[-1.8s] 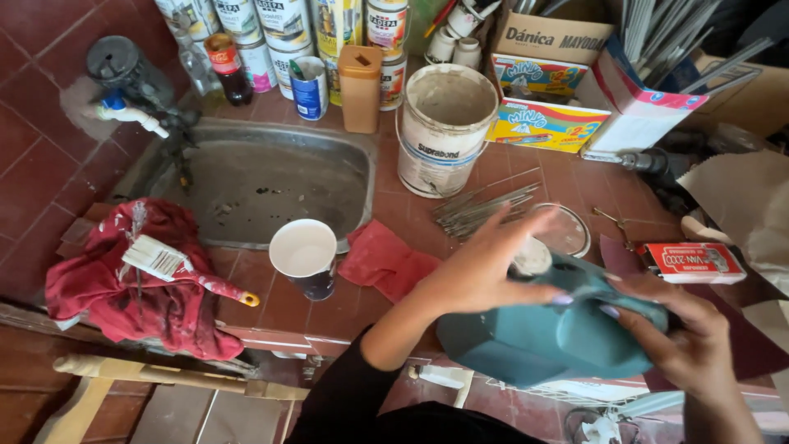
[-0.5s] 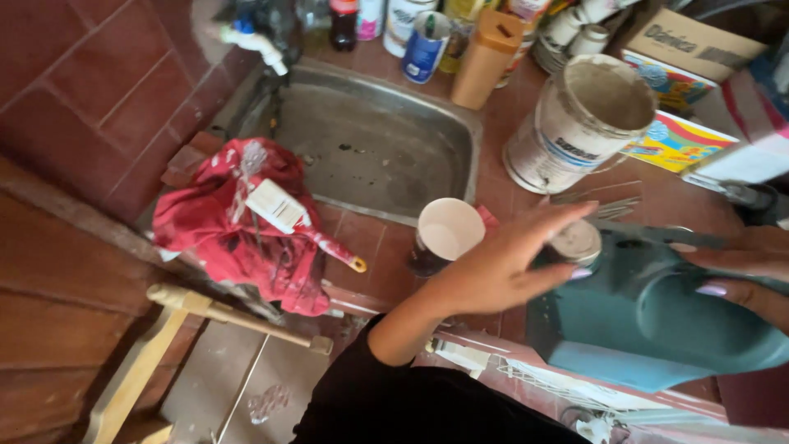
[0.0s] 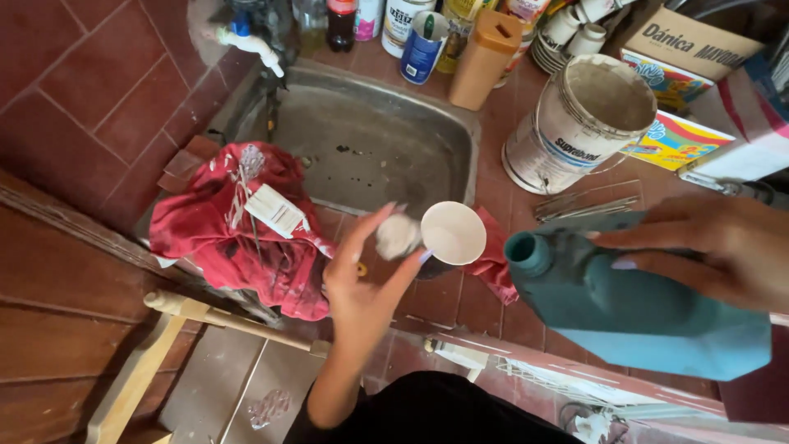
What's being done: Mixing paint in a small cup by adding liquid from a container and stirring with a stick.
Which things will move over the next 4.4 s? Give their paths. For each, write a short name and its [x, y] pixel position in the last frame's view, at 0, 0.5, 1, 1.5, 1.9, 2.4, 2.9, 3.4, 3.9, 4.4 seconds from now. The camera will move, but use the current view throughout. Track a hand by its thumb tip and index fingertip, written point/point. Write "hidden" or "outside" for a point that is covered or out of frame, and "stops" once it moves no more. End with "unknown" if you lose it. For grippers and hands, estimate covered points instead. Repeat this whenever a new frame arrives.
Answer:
teal plastic jug: [641, 300] [636, 271] [627, 257] [623, 253] [624, 248] [628, 250] [623, 247] [635, 245] outside outside
small whitish screw cap: [397, 236] [350, 315] [341, 314] [342, 312] [346, 312] [348, 311] [351, 316] [360, 316] [419, 320] [466, 336]
left hand: [424, 253]/[389, 212] [367, 323]/[343, 294] [357, 323]/[335, 295] [358, 321]/[337, 292] [362, 322]/[340, 293] [364, 323]/[343, 294] [366, 326]/[346, 296] [375, 328]/[355, 298] [432, 337]/[421, 300] [476, 354]/[471, 313]
right hand: [635, 267]/[591, 237] [581, 234]/[546, 219] [565, 226]/[540, 216] [566, 222]/[539, 210] [560, 221]/[537, 217] [562, 221]/[538, 216] [559, 219]/[543, 219] [601, 211]/[560, 187] unknown

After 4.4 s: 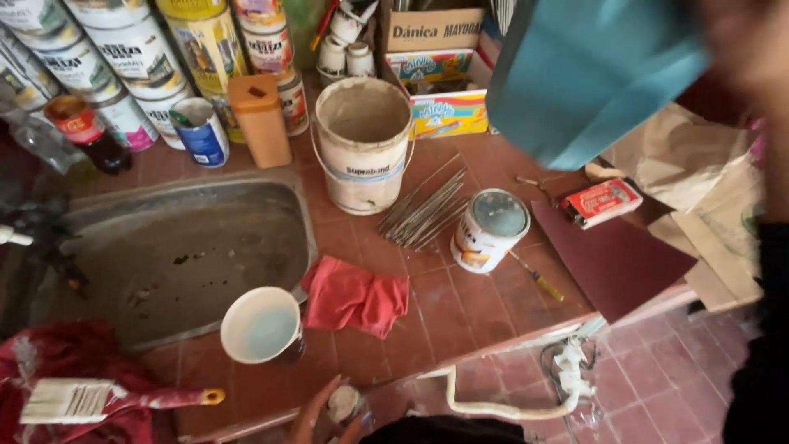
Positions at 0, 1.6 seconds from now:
teal plastic jug: [598, 74] [520, 115]
right hand: outside [533, 22]/[539, 12]

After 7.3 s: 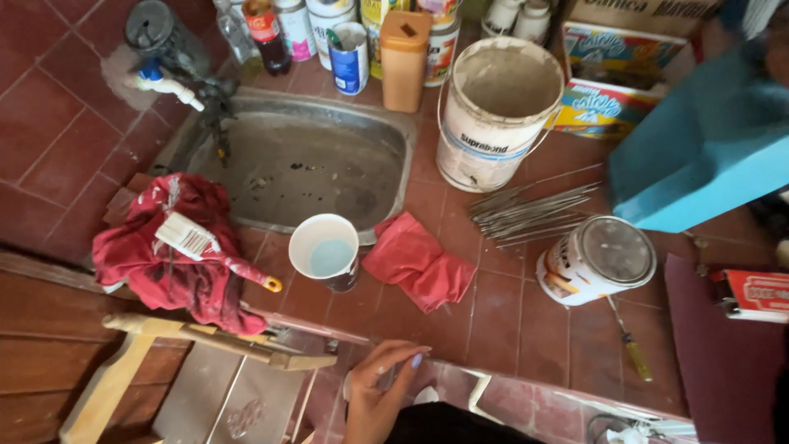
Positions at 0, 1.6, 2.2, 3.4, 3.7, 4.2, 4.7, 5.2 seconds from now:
teal plastic jug: [703, 146] [726, 171] [596, 197] stops
dark paper cup with white interior: [325, 252] [325, 252] [325, 252] [337, 246] [342, 242] [353, 245] [356, 248] [329, 258]
small red rag: [417, 261] [417, 261] [417, 261] [397, 245] [406, 255] [423, 272] [435, 288] [470, 274]
left hand: [417, 358]/[427, 350] [415, 385]/[419, 374] [312, 332]/[274, 294] [350, 292]/[325, 234] [359, 281]/[309, 222] [371, 276]/[313, 228] [374, 277]/[316, 233] [352, 298]/[311, 244]
right hand: [754, 29]/[749, 49] [563, 79]/[578, 86] [402, 278]/[399, 246] [394, 243]/[393, 241] [398, 252]/[402, 264] [425, 269]/[424, 275] [439, 283]/[436, 289] [474, 291]/[483, 277]

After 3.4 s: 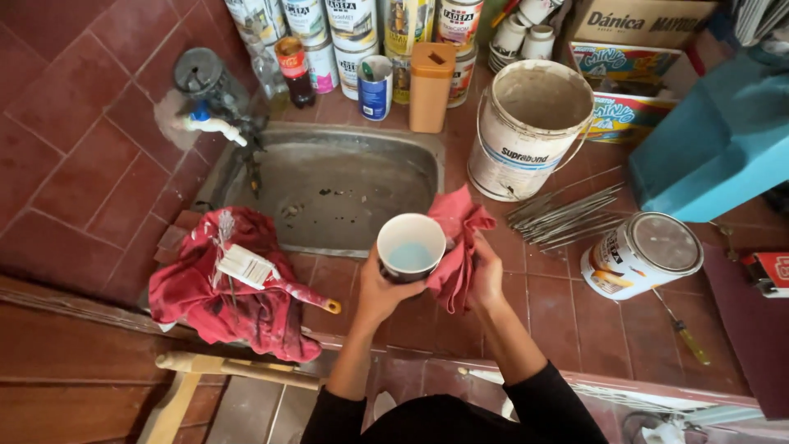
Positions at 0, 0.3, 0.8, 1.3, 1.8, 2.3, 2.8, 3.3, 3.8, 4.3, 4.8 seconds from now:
dark paper cup with white interior: [411, 248] [426, 240] [438, 242] [438, 245] [409, 258] [402, 275] [403, 277] stops
small red rag: [457, 244] [477, 249] [491, 266] [502, 280] [524, 267] [498, 282] [492, 269] [454, 270] [467, 301] [520, 288] [484, 298]
left hand: [429, 289]/[396, 239] [446, 274]/[393, 226] [454, 270]/[402, 229] [452, 272]/[402, 235] [435, 293]/[387, 248] [429, 315]/[381, 264] [431, 323]/[380, 265] [425, 318]/[380, 277] [425, 312]/[373, 274] [408, 332]/[344, 286] [240, 322]/[226, 325]
right hand: [465, 239]/[463, 238] [484, 243]/[489, 254] [504, 258]/[504, 263] [515, 271]/[513, 277] [536, 279]/[544, 265] [495, 310]/[505, 283] [491, 282]/[498, 267] [459, 281]/[457, 274] [483, 305]/[483, 306] [541, 279]/[550, 273] [562, 286]/[566, 275]

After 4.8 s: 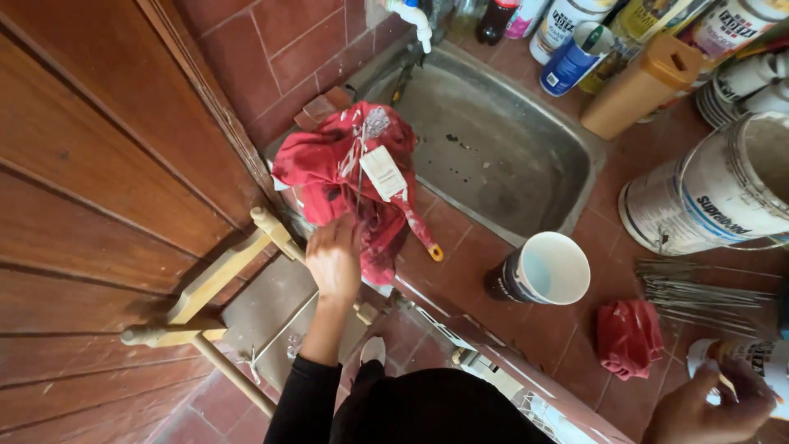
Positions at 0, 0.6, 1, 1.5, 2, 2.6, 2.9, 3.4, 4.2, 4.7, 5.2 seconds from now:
thin gray stirring stick: [360, 185] [306, 118] [600, 251] [599, 267] [584, 272] [578, 263] [575, 259] [568, 258] [565, 270] [563, 266] [572, 270]
left hand: [363, 223]/[351, 218] [301, 139]/[295, 140] [580, 297]/[575, 283] [607, 270]/[600, 269] [518, 323]/[499, 226] [527, 315]/[492, 236] [528, 313]/[495, 237] [526, 314]/[505, 244] [530, 321]/[504, 247] [535, 322]/[506, 247] [537, 322]/[507, 257]
right hand: [716, 369]/[732, 363] [712, 357]/[733, 360] [787, 427]/outside [578, 288]/[605, 266] [608, 271]/[604, 269] [596, 258]/[590, 260] [585, 255]/[581, 259] [582, 256]/[584, 267] [585, 267]/[578, 264] [581, 269]/[574, 263] [597, 270]/[586, 270]

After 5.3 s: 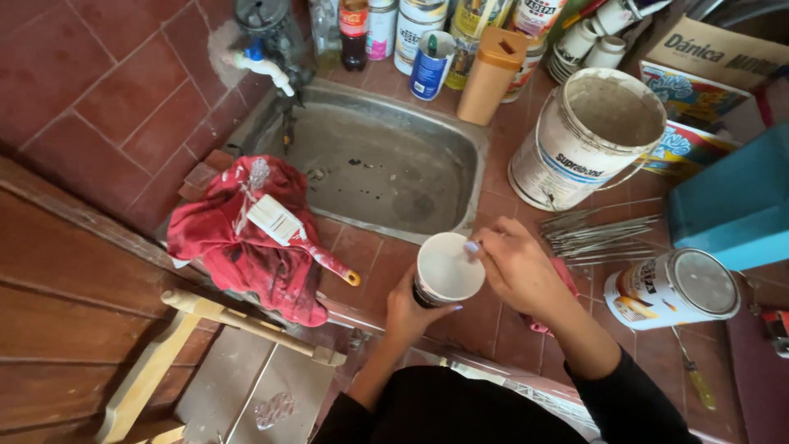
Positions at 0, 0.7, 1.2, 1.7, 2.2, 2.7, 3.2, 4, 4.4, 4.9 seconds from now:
dark paper cup with white interior: [448, 269] [477, 286] [479, 287] stops
thin gray stirring stick: [464, 255] [482, 285] [487, 283] [507, 270] [506, 277] [494, 287] [494, 291] [517, 280] [501, 288] [489, 288]
left hand: [460, 312]/[420, 262] [484, 327]/[447, 267] stops
right hand: [474, 249]/[473, 252] [495, 278]/[494, 285] [498, 270]/[497, 282] [517, 264]/[515, 279] [513, 266]/[514, 281] [507, 279]/[508, 282] [509, 280]/[508, 283] [537, 263]/[527, 274] [518, 256]/[516, 263] [498, 273]/[501, 279]

